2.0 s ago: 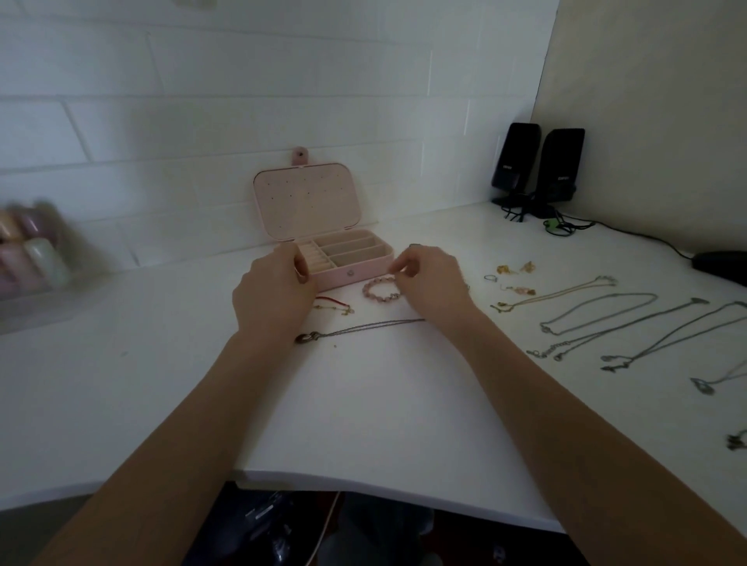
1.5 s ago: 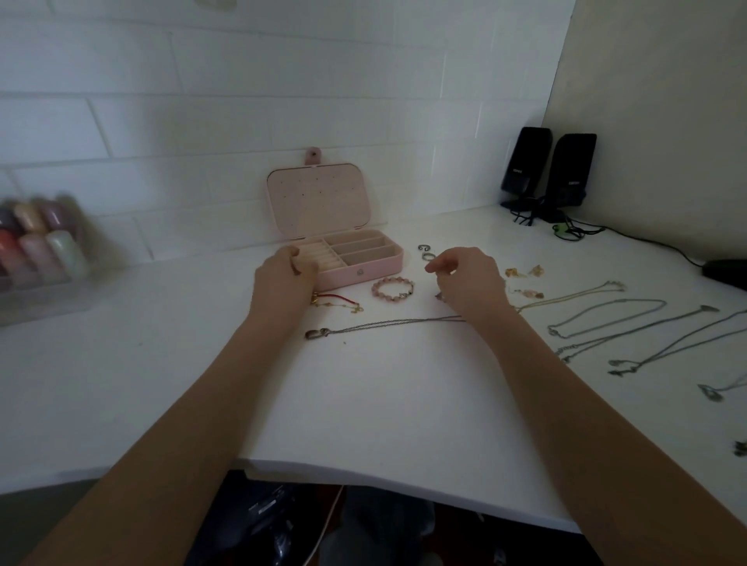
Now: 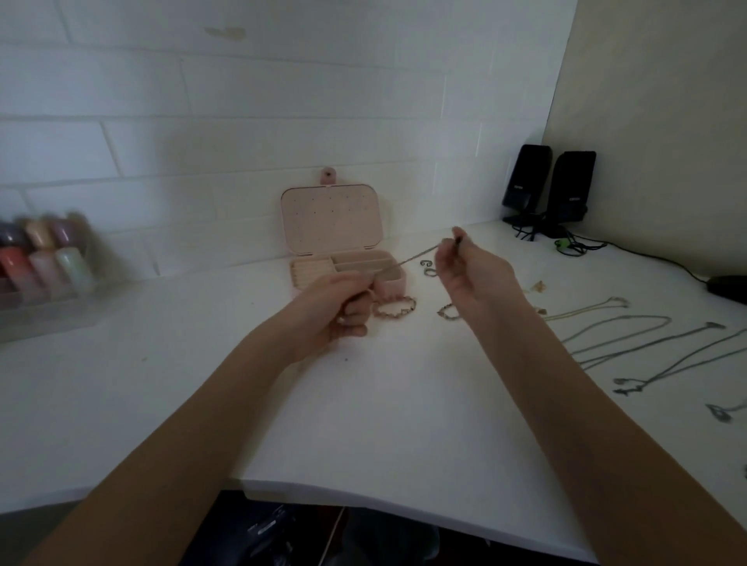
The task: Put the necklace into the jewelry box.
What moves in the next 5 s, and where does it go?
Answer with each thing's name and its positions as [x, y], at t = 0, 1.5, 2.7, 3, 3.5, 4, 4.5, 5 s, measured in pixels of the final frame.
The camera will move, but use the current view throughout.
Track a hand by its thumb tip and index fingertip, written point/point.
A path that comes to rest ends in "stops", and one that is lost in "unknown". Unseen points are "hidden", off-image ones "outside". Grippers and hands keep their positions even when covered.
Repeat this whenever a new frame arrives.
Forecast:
pink jewelry box: [341, 251] [341, 251] [374, 324] [401, 384] [421, 396] [416, 392] stops
dark silver pendant necklace: [409, 259] [376, 269] [438, 439] stops
left hand: [373, 274]/[379, 294] [362, 277]/[364, 273] [303, 272]/[309, 290] [327, 321]/[321, 341] [332, 338]/[332, 332] [534, 340]/[533, 303] outside outside
right hand: [453, 238]/[448, 232] [388, 262]/[389, 262] [474, 332]/[473, 353] [508, 387]/[525, 426] [515, 381]/[535, 428] [694, 342]/[667, 343] outside outside

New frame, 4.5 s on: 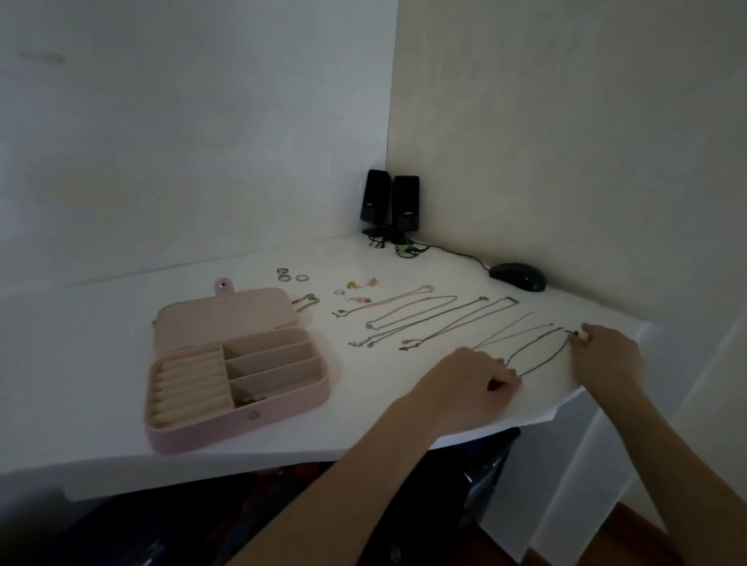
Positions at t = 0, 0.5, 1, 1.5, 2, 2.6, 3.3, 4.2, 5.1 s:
dark chain necklace: [540, 352] [532, 354] [534, 360] [521, 381] [469, 371] [373, 289] [312, 333] [265, 369] hidden
left hand: [507, 380]/[517, 380] [473, 371]/[503, 371] [443, 361]/[462, 363] [429, 365]/[463, 362] [472, 367]/[485, 378] [316, 299]/[332, 319] [237, 359]/[244, 357] [242, 369]/[252, 362] [420, 349]/[426, 322]
right hand: [582, 332]/[585, 331] [572, 329]/[564, 337] [484, 383]/[469, 367] [463, 435]/[455, 404] [453, 327]/[447, 319] [436, 274]/[438, 266] [350, 250]/[348, 238] [303, 346]/[294, 344] [458, 346]/[454, 341]

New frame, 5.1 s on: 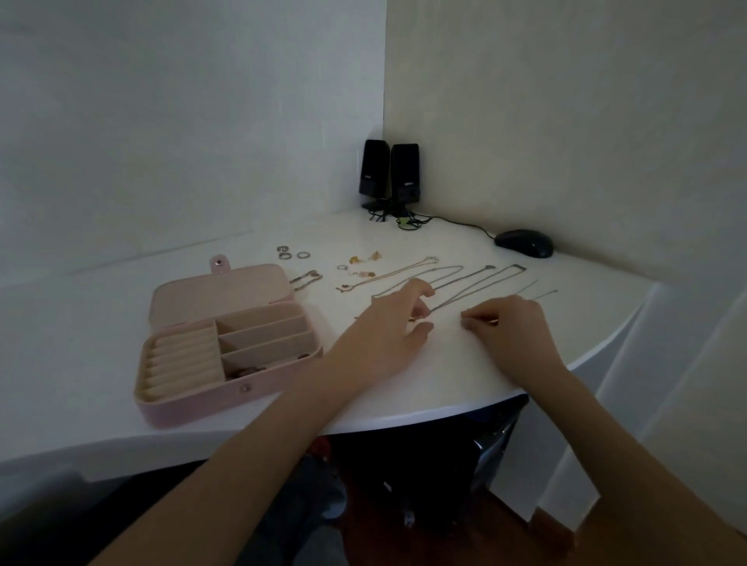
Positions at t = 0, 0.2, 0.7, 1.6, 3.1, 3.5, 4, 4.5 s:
thin silver pendant necklace: [525, 296] [520, 297] [395, 291] [254, 360] hidden hidden hidden hidden
silver chain necklace: [476, 287] [476, 287] [476, 287] [476, 287] [476, 287] [481, 285] [480, 286] [451, 299]
left hand: [429, 320]/[433, 293] [414, 313]/[421, 288] [372, 277]/[394, 292] [253, 330]/[262, 342] [398, 324]/[406, 313] [462, 322]/[455, 301] [451, 316]/[446, 322] [429, 310]/[415, 274]
right hand: [467, 316]/[462, 311] [462, 313]/[453, 313] [461, 265]/[443, 255] [337, 286]/[335, 273] [509, 274]/[492, 255] [518, 264]/[531, 268] [531, 257]/[534, 255] [465, 261]/[472, 254]

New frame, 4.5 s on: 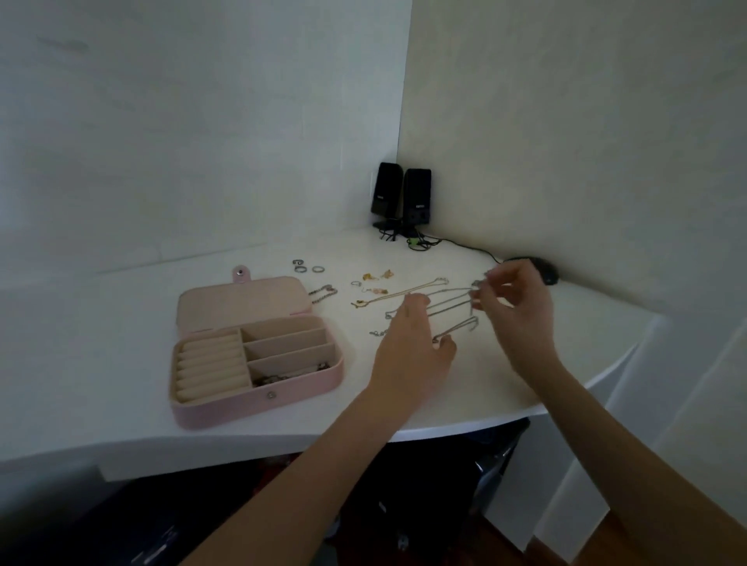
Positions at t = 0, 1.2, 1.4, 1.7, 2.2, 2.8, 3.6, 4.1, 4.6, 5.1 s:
silver chain necklace: [467, 320] [343, 291] [356, 313] [348, 331] [301, 305] [300, 365] hidden hidden hidden hidden
silver chain necklace: [444, 309] [444, 309] [444, 309] [444, 309] [444, 309] [444, 309] [443, 316] [443, 314] [436, 303] [395, 280]
left hand: [444, 330]/[431, 295] [280, 285]/[299, 293] [286, 311]/[301, 322] [275, 359]/[283, 377] [287, 322]/[290, 319] [281, 332]/[289, 329] [462, 333]/[463, 311] [461, 336]/[463, 322] [442, 302]/[444, 290] [385, 273]/[399, 282]
right hand: [479, 285]/[487, 279] [451, 269]/[437, 256] [450, 272]/[436, 259] [407, 252]/[397, 241] [340, 278]/[334, 267] [363, 318]/[335, 329] [501, 289]/[495, 289] [512, 293]/[505, 293] [447, 293]/[432, 292] [442, 259]/[427, 255]

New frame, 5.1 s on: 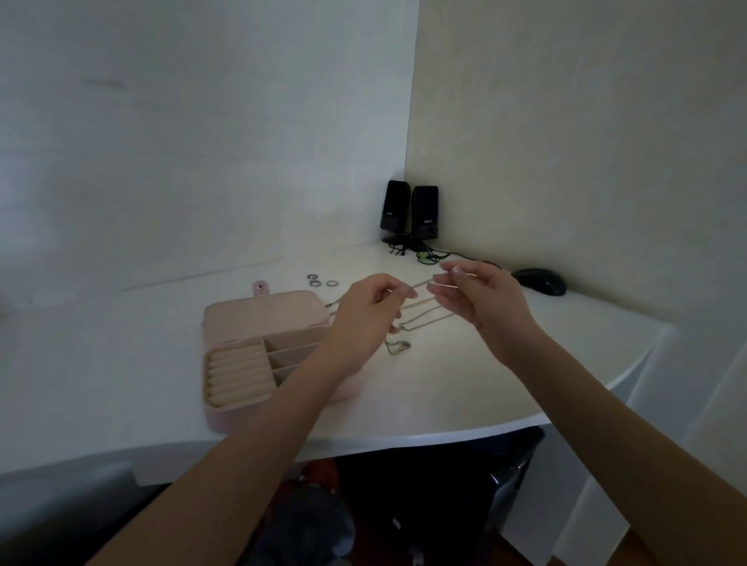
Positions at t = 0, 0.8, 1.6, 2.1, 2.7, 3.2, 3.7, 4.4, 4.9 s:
silver chain necklace: [411, 292] [370, 312] [313, 325] [321, 347] hidden hidden hidden hidden hidden
silver loop chain necklace: [426, 319] [426, 319] [426, 319] [426, 319] [426, 319] [452, 304] [461, 294] [440, 323] [427, 316]
left hand: [401, 285]/[415, 293] [310, 334]/[316, 349] [283, 331]/[289, 331] [309, 339]/[313, 351] [360, 297]/[366, 299] [442, 323]/[441, 327] [438, 318]/[434, 314] [418, 286]/[421, 304] [376, 254]/[385, 280]
right hand: [455, 271]/[440, 267] [455, 278]/[445, 274] [368, 296]/[363, 289] [340, 341]/[338, 345] [478, 297]/[475, 294] [476, 295]/[484, 300] [478, 265]/[483, 261] [435, 286]/[436, 278] [435, 281]/[461, 307]

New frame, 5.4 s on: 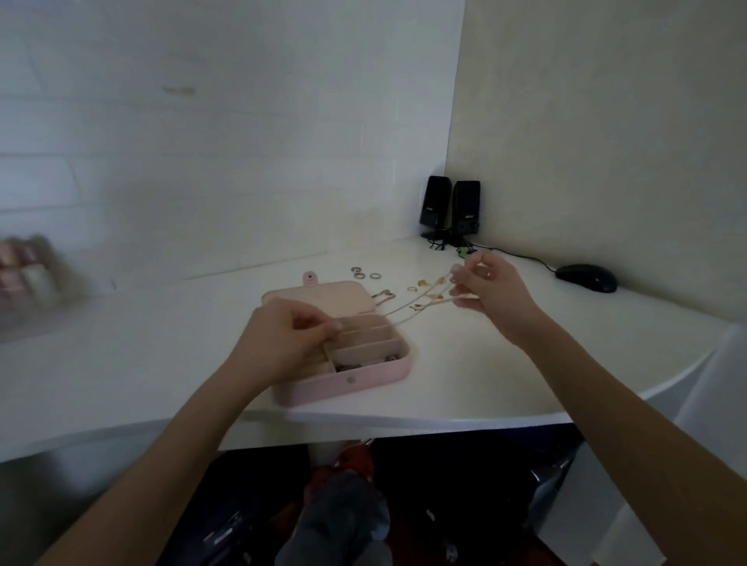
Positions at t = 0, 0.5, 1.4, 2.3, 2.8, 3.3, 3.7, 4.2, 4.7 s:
silver loop chain necklace: [403, 310] [385, 307] [371, 359] hidden hidden hidden hidden hidden hidden
gold chain necklace: [438, 302] [438, 302] [438, 302] [453, 300] [363, 275] [360, 252] [378, 256] [374, 276] [366, 293]
left hand: [340, 324]/[341, 332] [360, 354]/[358, 328] [343, 344]/[359, 346] [336, 271]/[349, 273] [349, 252]/[358, 256] [342, 248]/[338, 273] [348, 271]/[352, 289] [361, 323]/[365, 337] [356, 356]/[359, 349]
right hand: [452, 268]/[466, 272] [394, 233]/[413, 230] [402, 325]/[391, 327] [496, 282]/[495, 284] [354, 216]/[351, 213] [398, 228]/[395, 226] [421, 229]/[419, 226] [394, 214]/[392, 213] [368, 227]/[363, 230]

